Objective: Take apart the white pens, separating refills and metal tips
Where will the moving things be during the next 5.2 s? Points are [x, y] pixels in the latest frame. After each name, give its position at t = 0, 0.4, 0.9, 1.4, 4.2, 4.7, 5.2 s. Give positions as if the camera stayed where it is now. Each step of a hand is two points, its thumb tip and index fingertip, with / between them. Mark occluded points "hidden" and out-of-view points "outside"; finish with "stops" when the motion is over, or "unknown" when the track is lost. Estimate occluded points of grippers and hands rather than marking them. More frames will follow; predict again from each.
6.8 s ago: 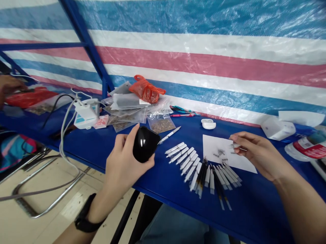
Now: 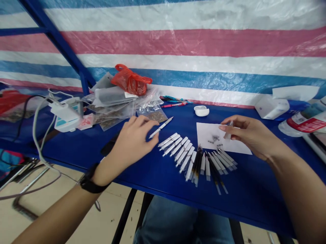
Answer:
black smartphone: [112, 144] [112, 144] [112, 144] [112, 144] [132, 137] [153, 150] [155, 157]
white pen barrel: [156, 131] [165, 124] [205, 124] [215, 135] [210, 133] [211, 133] [205, 125]
gray pen grip with metal tip: [167, 122] [170, 120] [217, 123] [227, 126] [239, 120] [238, 121] [236, 117]
gray pen grip with metal tip: [229, 130] [224, 146] hidden hidden hidden hidden hidden
white charging cable: [97, 203] [97, 203] [97, 203] [97, 203] [135, 195] [143, 206] [141, 212]
left hand: [153, 131]/[155, 124] [161, 126]/[163, 124] [194, 129]/[199, 125] [217, 137]/[209, 141] [137, 143]/[128, 123] [151, 171]/[153, 135] [154, 178]/[147, 135]
right hand: [215, 127]/[221, 127] [208, 139]/[214, 138] [207, 127]/[213, 138] [221, 119]/[231, 140] [225, 110]/[241, 131] [224, 111]/[240, 131] [225, 109]/[231, 121]

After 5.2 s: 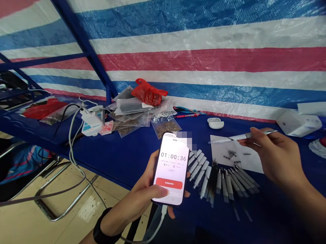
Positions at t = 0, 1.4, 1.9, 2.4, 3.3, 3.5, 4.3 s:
black smartphone: [171, 169] [138, 148] [138, 152] stops
white pen barrel: [223, 140] [272, 152] [264, 145] [250, 144] [250, 143] [260, 149] [259, 167]
gray pen grip with metal tip: [257, 135] [275, 123] [269, 125] [269, 133] [268, 134] [276, 134] [284, 145]
white charging cable: [158, 227] [112, 182] [112, 189] stops
left hand: [171, 191]/[163, 146] [128, 143]/[128, 138] [253, 153]/[253, 156] [246, 146]/[242, 154] [251, 147]/[240, 157] [264, 147]/[245, 164] [279, 157]/[255, 177]
right hand: [245, 127]/[251, 138] [265, 120]/[272, 129] [287, 121]/[256, 132] [268, 121]/[258, 144] [277, 128]/[266, 150] [279, 131]/[268, 152] [280, 129]/[272, 158]

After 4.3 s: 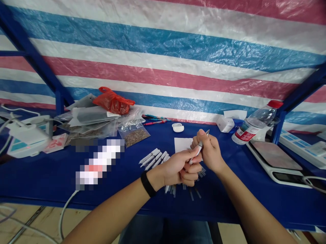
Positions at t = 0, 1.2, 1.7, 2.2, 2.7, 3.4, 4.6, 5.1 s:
white pen barrel: [194, 155] [188, 152] [187, 144] [186, 147] [186, 148] [186, 149] [174, 134] [173, 132]
gray pen grip with metal tip: [204, 138] [197, 136] [191, 136] [192, 133] [194, 134] [198, 129] [192, 136] [180, 149]
black ink refill: hidden hidden hidden hidden hidden [192, 140] [191, 150] [178, 169]
left hand: [203, 146]/[192, 162] [194, 143]/[192, 150] [192, 142]/[190, 145] [191, 139]/[192, 145] [193, 138]/[191, 145] [194, 140]/[194, 145] [177, 132]/[179, 134] [175, 131]/[177, 133]
right hand: [200, 129]/[203, 148] [192, 130]/[195, 135] [190, 132]/[192, 125] [192, 131]/[191, 124] [192, 131]/[194, 127] [197, 128]/[198, 124] [188, 140]/[192, 136] [175, 154]/[181, 149]

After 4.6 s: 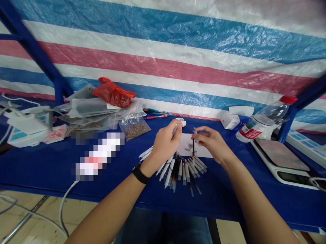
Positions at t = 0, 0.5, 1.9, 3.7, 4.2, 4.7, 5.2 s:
white pen barrel: [176, 128] [175, 126] hidden [138, 141] [157, 143] hidden hidden
gray pen grip with metal tip: [195, 131] [182, 145] [196, 136] [196, 135] [196, 135] [197, 136] [203, 151]
black ink refill: [194, 146] [180, 164] hidden hidden hidden hidden hidden
right hand: [191, 136]/[195, 132] [176, 149]/[183, 144] [191, 132]/[194, 130] [191, 131]/[194, 129] [191, 130]/[193, 129] [192, 130]/[194, 129] [197, 155]/[198, 153]

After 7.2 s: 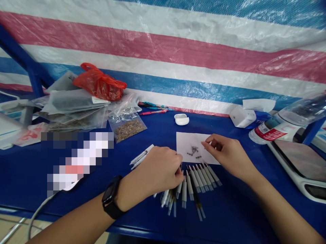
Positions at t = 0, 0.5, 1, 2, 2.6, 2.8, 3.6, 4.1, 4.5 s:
black ink refill: [180, 173] [179, 170] [171, 144] [173, 149] [190, 154] [192, 156] [182, 151] stops
left hand: [174, 168]/[170, 173] [173, 167]/[171, 170] [172, 148]/[168, 153] [179, 131]/[177, 136] [202, 155]/[201, 161] [200, 155]/[201, 161] [190, 145]/[193, 152] [192, 149]/[196, 157] [192, 150]/[195, 156]
right hand: [199, 140]/[207, 149] [201, 139]/[208, 149] [202, 157]/[212, 166] [200, 155]/[200, 159] [213, 141]/[209, 138] [208, 140]/[206, 138] [205, 141]/[205, 141] [199, 145]/[200, 144] [195, 148]/[198, 146]

